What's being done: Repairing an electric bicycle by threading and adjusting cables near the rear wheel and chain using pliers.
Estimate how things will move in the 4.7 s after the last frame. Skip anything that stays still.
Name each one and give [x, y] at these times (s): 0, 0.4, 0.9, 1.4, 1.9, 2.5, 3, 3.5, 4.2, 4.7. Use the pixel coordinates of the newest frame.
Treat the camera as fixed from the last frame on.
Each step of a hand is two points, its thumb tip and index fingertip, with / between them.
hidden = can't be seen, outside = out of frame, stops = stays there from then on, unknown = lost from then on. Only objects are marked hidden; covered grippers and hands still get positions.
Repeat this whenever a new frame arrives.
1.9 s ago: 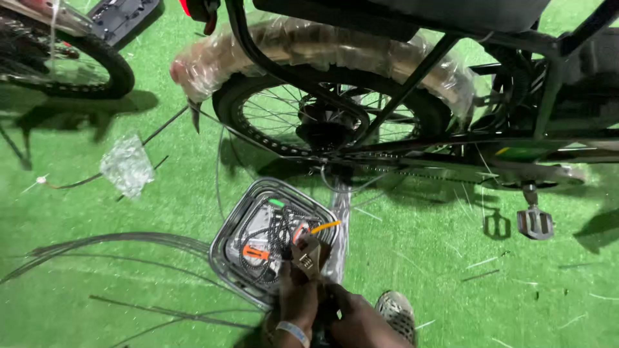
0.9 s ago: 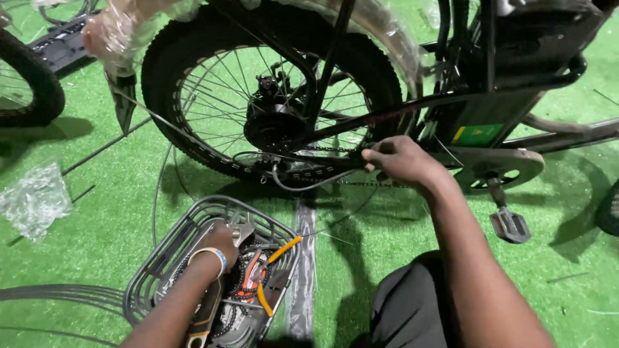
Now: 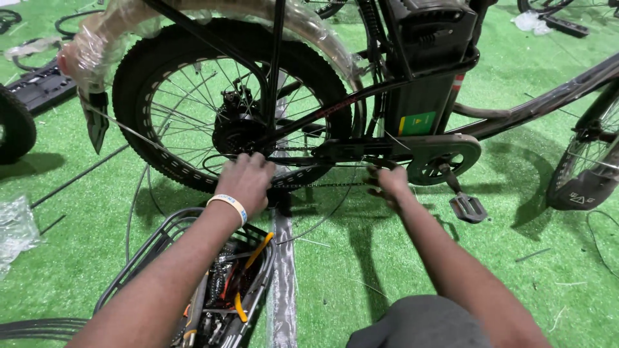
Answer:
gray motor cable: [290, 172] [279, 178] [282, 177] [284, 189] [291, 197] [290, 199] [293, 198] [298, 208] stops
left hand: [264, 188]/[267, 169] [266, 203]/[265, 194] [278, 197]/[278, 190] [281, 202]/[280, 190] [286, 200]/[282, 191] [286, 200]/[283, 187] [293, 199]/[286, 195] [294, 202]/[287, 203] [292, 203]/[286, 202] [294, 200]/[289, 195]
right hand: [370, 169]/[373, 166] [367, 160]/[371, 153] [377, 167]/[375, 166] [362, 165]/[360, 164] [350, 159]/[348, 155] [360, 161]/[359, 155] [358, 157]/[356, 154] [361, 165]/[359, 166] [361, 160]/[361, 153] [368, 159]/[364, 155]

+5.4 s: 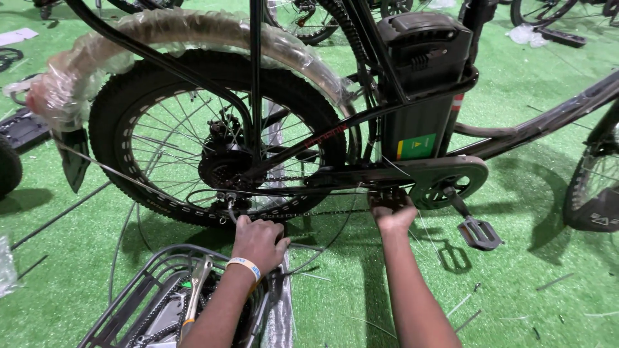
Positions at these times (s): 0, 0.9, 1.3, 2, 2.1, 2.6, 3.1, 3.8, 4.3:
gray motor cable: [292, 245] [285, 239] [282, 244] [270, 227] [283, 225] [255, 232] stops
left hand: [286, 241]/[279, 235] [282, 239]/[276, 230] [271, 247]/[274, 235] [296, 232]/[288, 228] [294, 228]/[288, 224] [300, 201]/[296, 186] [304, 214]/[297, 192] [313, 227]/[299, 190] [309, 228]/[299, 192]
right hand: [406, 195]/[399, 187] [363, 223]/[368, 216] [311, 279]/[306, 259] [344, 244]/[351, 242] [365, 215]/[370, 212] [347, 208]/[365, 186] [351, 200]/[357, 187] [345, 193]/[362, 180] [341, 205]/[360, 186]

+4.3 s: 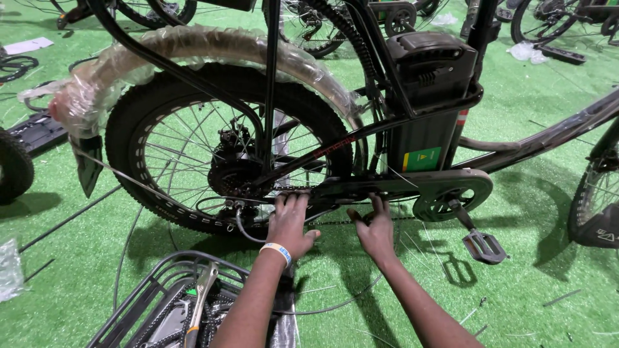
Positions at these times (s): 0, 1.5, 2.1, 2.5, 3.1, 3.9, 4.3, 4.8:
gray motor cable: [262, 241] [268, 233] [281, 235] [277, 228] [282, 225] stops
left hand: [316, 235]/[306, 200] [296, 223]/[295, 222] [341, 221]/[341, 215] [338, 211]/[336, 207] [339, 208]/[340, 203] [338, 211]/[333, 205] stops
right hand: [348, 213]/[367, 195] [362, 206]/[360, 208] [357, 211]/[369, 206] [362, 207]/[357, 203] [361, 205]/[360, 202] [357, 209]/[364, 204] [358, 208]/[365, 198] [359, 206]/[362, 197]

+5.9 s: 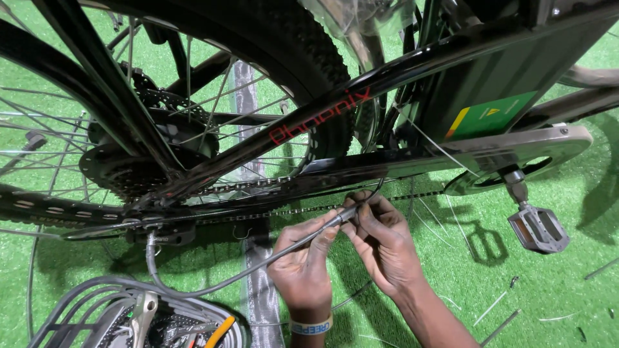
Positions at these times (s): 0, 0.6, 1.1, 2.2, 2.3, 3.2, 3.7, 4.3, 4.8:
gray motor cable: [238, 276] [237, 276] [237, 273] [232, 267] [234, 257] [236, 254] [241, 255] [249, 247] [249, 247]
left hand: [335, 232]/[322, 226] [335, 232]/[321, 225] [337, 226]/[323, 219] [329, 243]/[338, 233] [334, 227]/[318, 219] [324, 216]/[327, 224] [340, 212]/[338, 217] outside/[243, 347] outside
right hand: [365, 208]/[359, 198] [364, 210]/[360, 200] [364, 210]/[359, 199] [361, 219]/[354, 207] [366, 218]/[360, 210] [362, 210]/[364, 213] [363, 210]/[365, 208] [314, 305]/[311, 301] outside

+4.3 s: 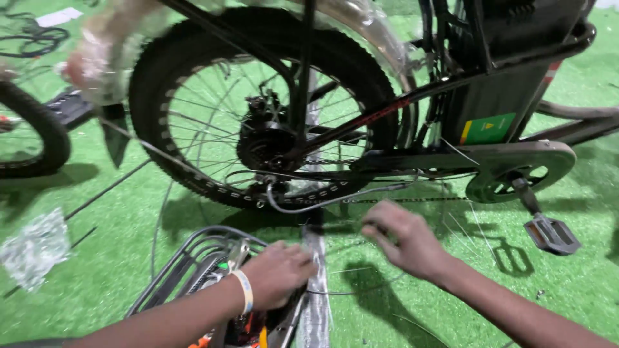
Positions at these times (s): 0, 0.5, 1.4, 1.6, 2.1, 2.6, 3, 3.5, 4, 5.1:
left hand: [292, 273]/[312, 267] [232, 319]/[247, 295] [240, 306]/[239, 302] [231, 309]/[252, 291] [244, 289]/[248, 283] [261, 286]/[257, 290] [259, 292]/[257, 290] [255, 306]/[256, 298] [262, 286]/[260, 283] [313, 237]/[317, 235]
right hand: [366, 227]/[363, 226] [296, 289]/[296, 273] [341, 301]/[334, 283] [346, 293]/[341, 273] [310, 319]/[290, 313] [328, 315]/[301, 308] [324, 322]/[326, 308] [329, 319]/[331, 306] [322, 297]/[340, 287] [339, 218]/[344, 213]

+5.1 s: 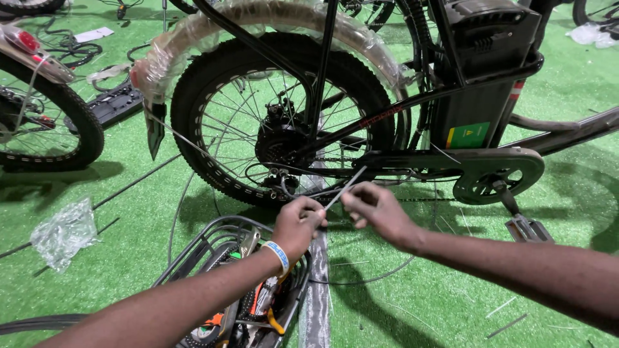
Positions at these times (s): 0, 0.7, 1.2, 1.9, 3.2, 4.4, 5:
gray motor cable: [324, 191] [342, 182] [335, 176] [339, 175] [331, 177] [317, 187] [313, 189]
zip tie: [343, 189] [382, 176] [385, 173] [396, 172] [379, 175] [379, 172] [381, 169]
left hand: [320, 213]/[323, 213] [336, 187]/[333, 183] [323, 179]/[328, 173] [321, 176]/[328, 170] [313, 178]/[325, 168] [299, 193]/[284, 183] [295, 196]/[305, 194]
right hand: [342, 197]/[345, 197] [366, 185]/[368, 203] [368, 190]/[371, 197] [373, 183]/[374, 193] [358, 179]/[356, 189] [353, 180]/[355, 185] [353, 178]/[355, 185]

